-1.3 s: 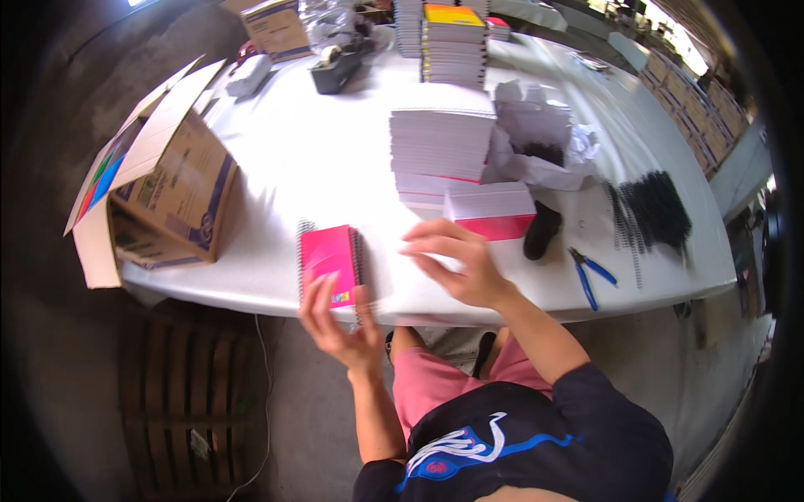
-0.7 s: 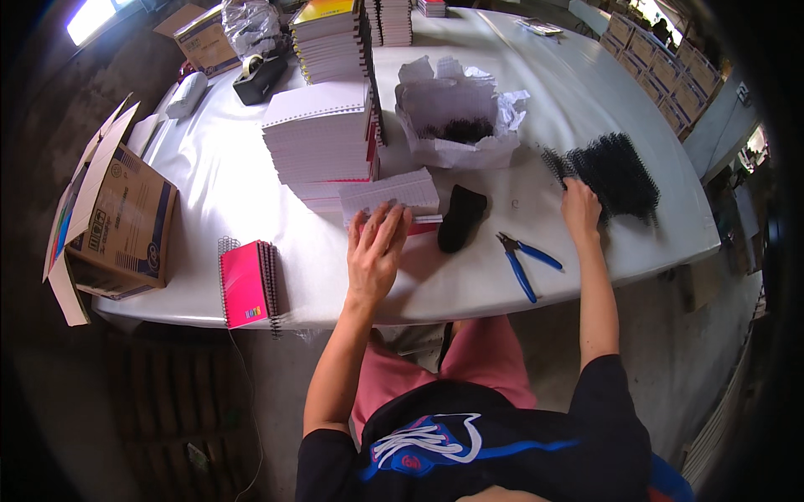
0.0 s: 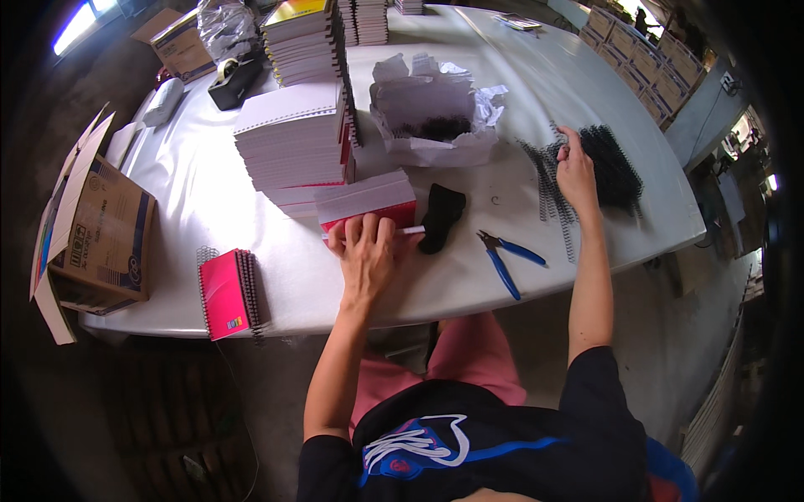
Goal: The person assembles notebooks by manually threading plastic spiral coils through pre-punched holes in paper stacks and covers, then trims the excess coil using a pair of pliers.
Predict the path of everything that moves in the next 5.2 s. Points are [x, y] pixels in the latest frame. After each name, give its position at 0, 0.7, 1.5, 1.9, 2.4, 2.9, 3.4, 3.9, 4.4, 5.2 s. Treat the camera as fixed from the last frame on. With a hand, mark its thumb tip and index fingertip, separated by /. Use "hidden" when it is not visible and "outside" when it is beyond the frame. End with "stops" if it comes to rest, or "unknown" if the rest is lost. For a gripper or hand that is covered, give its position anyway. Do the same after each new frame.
unbound pink-covered notebook: [374, 237] [378, 279] [384, 275] [383, 276] [386, 290] [386, 289] [390, 289] [393, 285] [390, 284] [385, 291]
black plastic spiral coil: [560, 141] [472, 261] [474, 267] [474, 275] [467, 298] [472, 297] [471, 288] [476, 278] [485, 282] [466, 298]
black rubber pad: [441, 217] [441, 217] [441, 217] [441, 217] [436, 219] [451, 268] [456, 229] [433, 267] stops
left hand: [415, 235]/[392, 224] [427, 276]/[398, 267] [430, 276]/[394, 261] [429, 280]/[394, 269] [428, 294]/[390, 282] [434, 297]/[395, 280] [437, 292]/[399, 279] [431, 282]/[399, 275] [427, 282]/[400, 274] [426, 297]/[387, 281]
right hand: [565, 160]/[559, 126] [448, 261]/[433, 249] [447, 273]/[438, 244] [449, 270]/[430, 266] [463, 218]/[444, 209] [451, 274]/[446, 270] [466, 235]/[463, 214] [434, 281]/[434, 262] [426, 279]/[435, 274] [447, 278]/[428, 273]

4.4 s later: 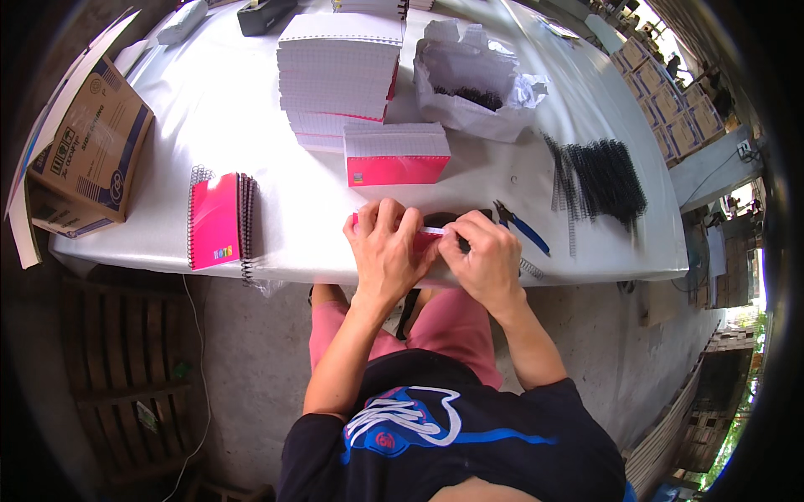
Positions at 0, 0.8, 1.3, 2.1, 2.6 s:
unbound pink-covered notebook: [407, 235] [401, 241] [405, 233] [426, 239] [426, 240]
black plastic spiral coil: [500, 252] [478, 264] [486, 263] [457, 246] [453, 250]
black rubber pad: [452, 226] [456, 227] [489, 229] [457, 201] [415, 224]
left hand: [439, 241]/[414, 227] [437, 256]/[400, 233] [433, 251]/[397, 227] [436, 252]/[381, 201] [438, 251]/[383, 193]
right hand: [443, 238]/[451, 235] [460, 241]/[444, 233] [460, 232]/[445, 220] [446, 221]/[439, 207] [427, 213]/[411, 202]

